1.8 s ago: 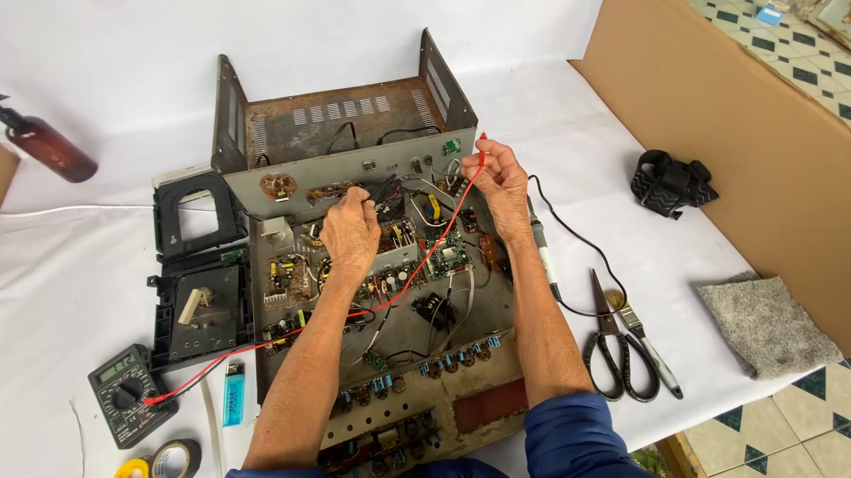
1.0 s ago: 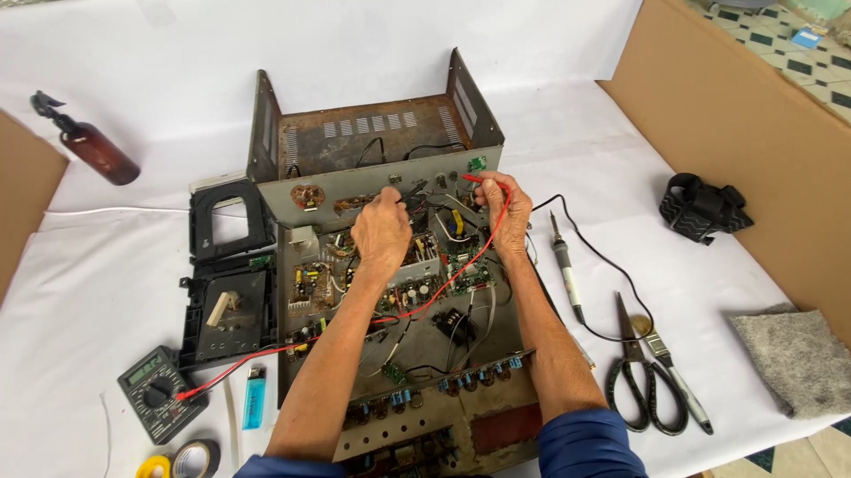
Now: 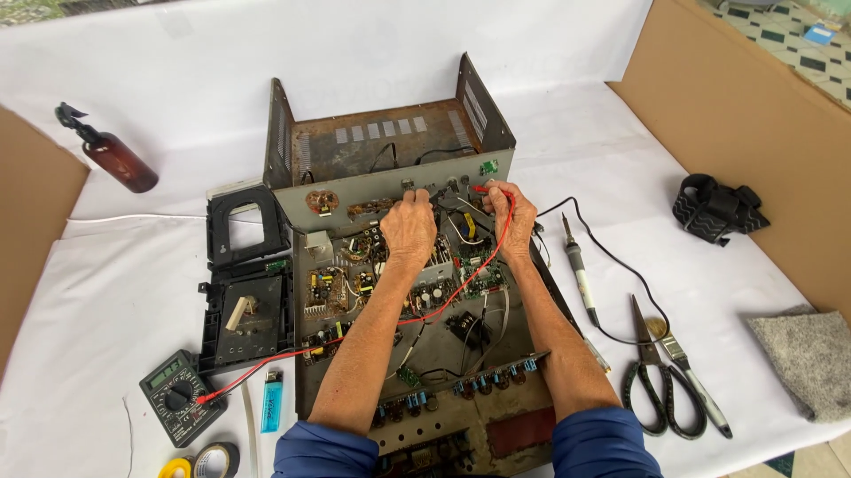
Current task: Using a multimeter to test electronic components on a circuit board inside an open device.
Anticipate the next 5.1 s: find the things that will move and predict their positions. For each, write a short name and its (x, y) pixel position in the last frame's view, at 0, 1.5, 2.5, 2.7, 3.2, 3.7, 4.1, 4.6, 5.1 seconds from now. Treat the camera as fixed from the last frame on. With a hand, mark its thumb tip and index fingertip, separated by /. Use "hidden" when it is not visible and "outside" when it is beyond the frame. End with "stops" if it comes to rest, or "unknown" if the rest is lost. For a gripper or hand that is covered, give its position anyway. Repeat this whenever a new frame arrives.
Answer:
black multimeter probe with lead: (436, 197) (444, 203) (402, 209) (404, 204) (405, 206) stops
left hand: (429, 207)/(423, 207) (432, 219)/(429, 208) (432, 221)/(432, 211) (434, 229)/(431, 208) stops

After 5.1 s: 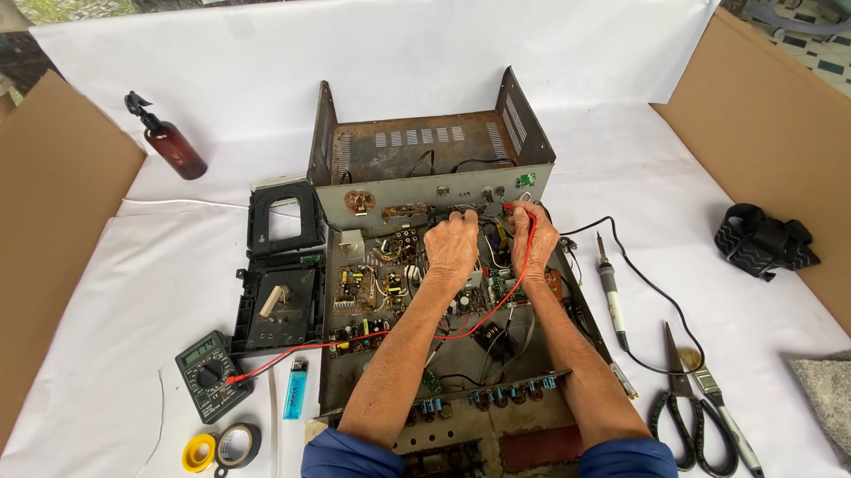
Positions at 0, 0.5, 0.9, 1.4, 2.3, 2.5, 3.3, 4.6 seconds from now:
red multimeter probe with lead: (512, 206) (515, 201) (505, 189) (470, 224) (462, 227) stops
black multimeter probe with lead: (444, 216) (462, 203) (415, 230) (413, 244) (389, 249) (393, 246) (379, 245) (373, 276)
left hand: (467, 238)/(466, 222) (457, 221)/(449, 218) (409, 241)/(403, 242) (408, 256)/(402, 253) (386, 256)/(382, 256) (392, 252)/(389, 251) (377, 252)/(376, 252) (365, 283)/(363, 282)
right hand: (519, 207)/(513, 205) (523, 200)/(517, 199) (512, 190)/(504, 189) (475, 217)/(470, 216) (467, 219)/(462, 219) (468, 217)/(463, 218) (456, 222)/(458, 222) (452, 225)/(454, 224)

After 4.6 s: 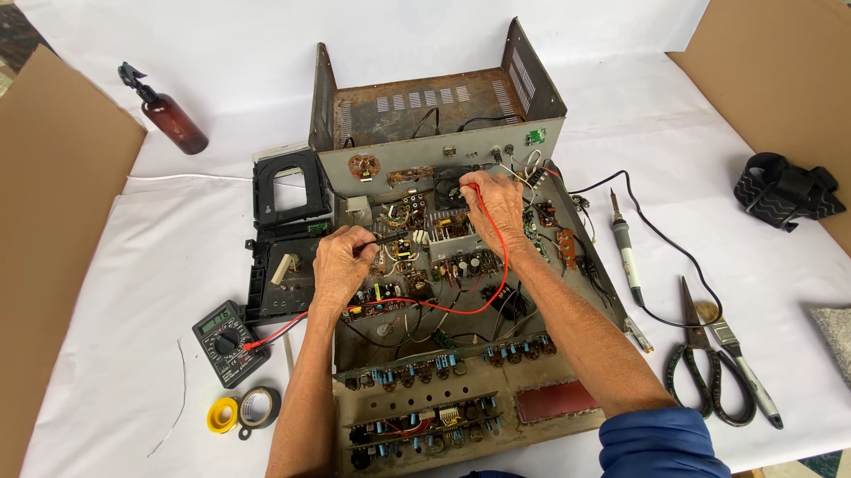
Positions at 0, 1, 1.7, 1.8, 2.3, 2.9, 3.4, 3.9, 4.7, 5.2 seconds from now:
black multimeter probe with lead: (383, 240) (356, 246) (357, 249) (356, 249) (357, 247) (341, 246) (347, 248) (342, 245) (372, 261) (374, 261)
left hand: (375, 248)/(373, 247) (350, 252)/(350, 250) (348, 256)/(347, 254) (349, 256)/(348, 254) (349, 257)/(348, 254) (336, 251)/(333, 247) (342, 254)/(341, 252) (335, 252)/(335, 251) (362, 267)/(362, 268) (361, 266)/(362, 266)

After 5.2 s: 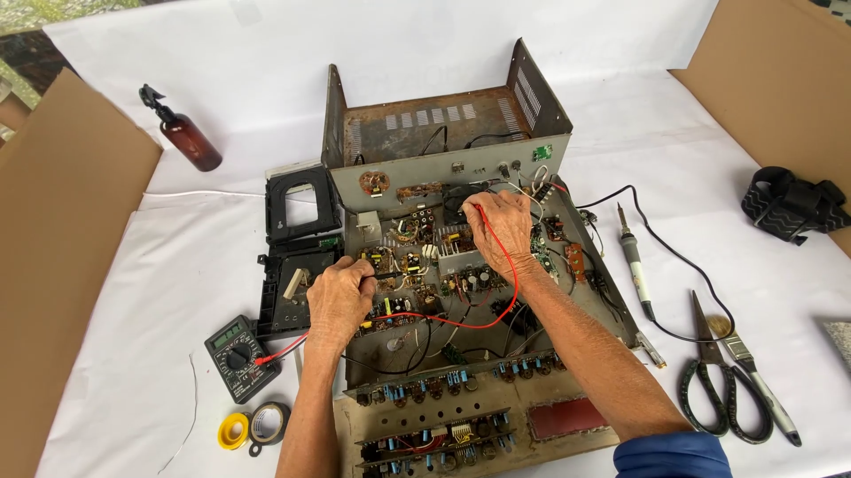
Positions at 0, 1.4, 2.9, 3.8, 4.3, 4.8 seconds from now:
red multimeter probe with lead: (476, 207) (458, 248) (451, 255) stops
black multimeter probe with lead: (383, 276) (406, 293) (426, 295) stops
left hand: (370, 281)/(371, 281) (393, 297)/(395, 296) (410, 301)/(414, 295) stops
right hand: (459, 198)/(471, 205) (438, 230)/(452, 248) (441, 252)/(454, 262) stops

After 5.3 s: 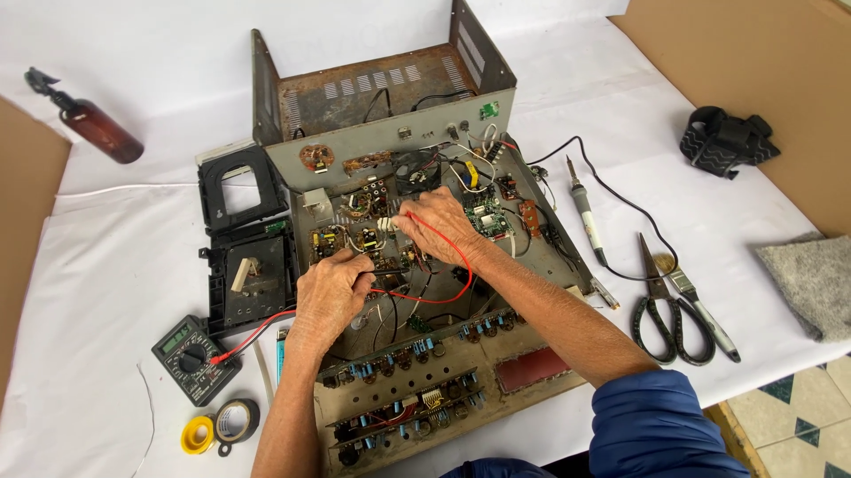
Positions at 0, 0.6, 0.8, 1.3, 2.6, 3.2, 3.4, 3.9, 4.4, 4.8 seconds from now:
red multimeter probe with lead: (410, 219) (423, 223) stops
black multimeter probe with lead: (384, 272) (384, 272) (384, 272) (380, 257) (387, 252) (387, 248) (386, 250) (389, 248) (393, 244) (400, 242)
left hand: (368, 278)/(372, 275) (369, 278)/(373, 274) (368, 277)/(372, 273) (366, 263)/(368, 260) (371, 257)/(374, 255) (373, 251)/(375, 248) (375, 255)/(376, 250) (374, 254)/(375, 251) (374, 252)/(371, 258) (377, 256)/(386, 251)
right hand: (393, 220)/(412, 225) (406, 221)/(424, 231) stops

